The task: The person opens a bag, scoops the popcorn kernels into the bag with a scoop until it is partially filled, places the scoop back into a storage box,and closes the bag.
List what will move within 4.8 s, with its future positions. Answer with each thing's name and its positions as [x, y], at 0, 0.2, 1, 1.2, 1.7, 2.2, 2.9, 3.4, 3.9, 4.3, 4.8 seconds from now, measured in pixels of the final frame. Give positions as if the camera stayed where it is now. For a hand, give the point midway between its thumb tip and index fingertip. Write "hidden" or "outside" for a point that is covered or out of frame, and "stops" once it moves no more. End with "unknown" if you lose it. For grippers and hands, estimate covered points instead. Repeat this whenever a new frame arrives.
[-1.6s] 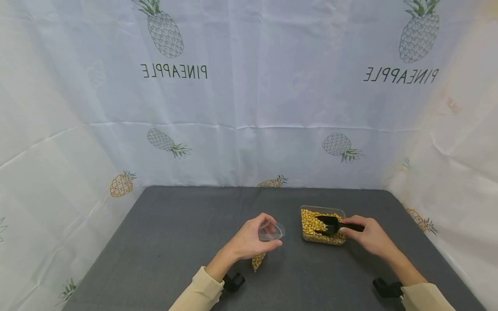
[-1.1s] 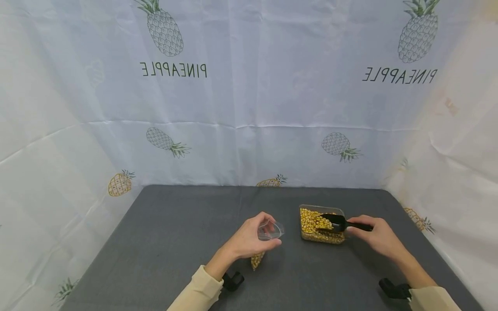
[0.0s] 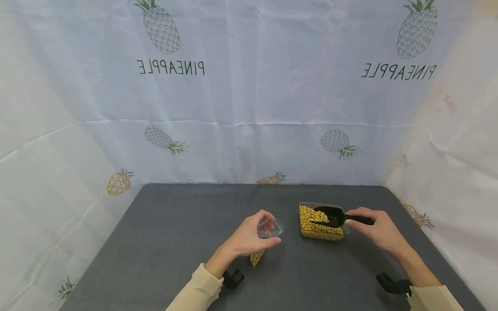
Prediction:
black plastic scoop: [337, 217] [332, 216] [314, 214] [311, 214] [301, 216] [296, 220] [295, 221] [295, 222] [298, 223] [295, 223] [295, 225]
right hand: [348, 220] [345, 219] [327, 217] [324, 216] [313, 219] [308, 221] [305, 221] [305, 223] stops

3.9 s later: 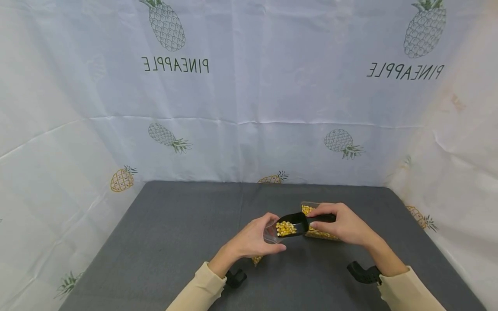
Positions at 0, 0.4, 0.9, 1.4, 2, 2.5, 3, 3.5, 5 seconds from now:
black plastic scoop: [300, 222] [298, 222] [297, 224] [296, 224] [294, 223] [295, 222] [301, 222] [311, 220] [342, 218]
right hand: [309, 224] [307, 225] [307, 226] [304, 226] [303, 227] [304, 225] [311, 222] [323, 221] [354, 220]

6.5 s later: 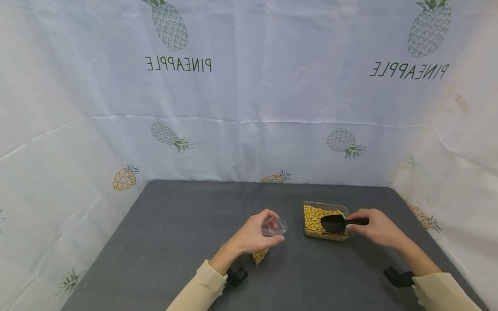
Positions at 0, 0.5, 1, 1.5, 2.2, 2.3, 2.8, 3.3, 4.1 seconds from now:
black plastic scoop: [339, 223] [334, 223] [328, 223] [332, 223] [343, 223] [344, 224] [345, 224] [340, 222] [328, 217]
right hand: [349, 227] [342, 227] [334, 228] [340, 227] [352, 228] [353, 228] [356, 228] [352, 225] [340, 220]

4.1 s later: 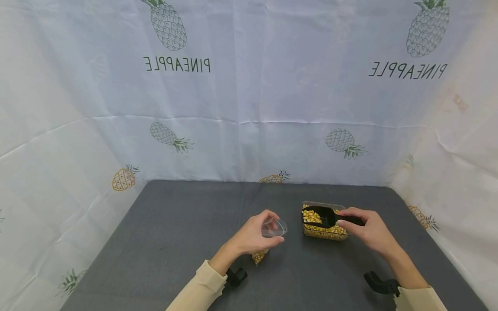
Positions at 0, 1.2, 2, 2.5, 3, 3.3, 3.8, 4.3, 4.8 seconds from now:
black plastic scoop: [328, 217] [307, 216] [301, 220] [301, 221] [298, 222] [295, 222] stops
right hand: [339, 220] [318, 218] [312, 222] [311, 223] [306, 223] [304, 223] [300, 224] [298, 226] [303, 226]

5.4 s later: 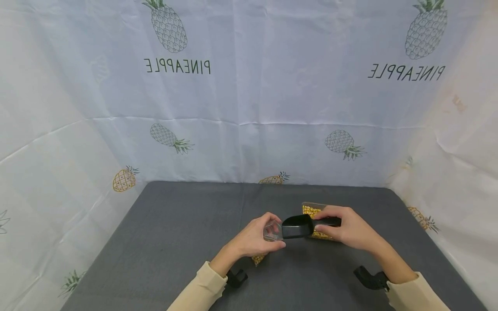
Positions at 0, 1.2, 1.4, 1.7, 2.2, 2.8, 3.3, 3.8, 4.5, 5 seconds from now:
black plastic scoop: [305, 225] [328, 227] [332, 227] [338, 226] [345, 224] [346, 223] [341, 224] [333, 224] [328, 224] [336, 224]
right hand: [316, 227] [340, 229] [343, 229] [350, 229] [357, 227] [358, 226] [352, 228] [342, 228] [335, 227] [343, 227]

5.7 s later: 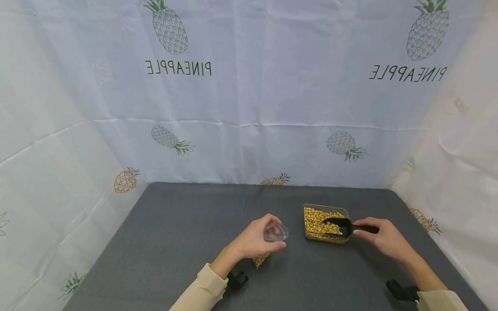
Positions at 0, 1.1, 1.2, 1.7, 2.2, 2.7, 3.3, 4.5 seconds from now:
black plastic scoop: [345, 227] [343, 224] [341, 224] [336, 223] [329, 221] [321, 219] [311, 222] [300, 225]
right hand: [355, 232] [353, 229] [352, 229] [347, 226] [341, 223] [333, 222] [322, 224] [309, 225]

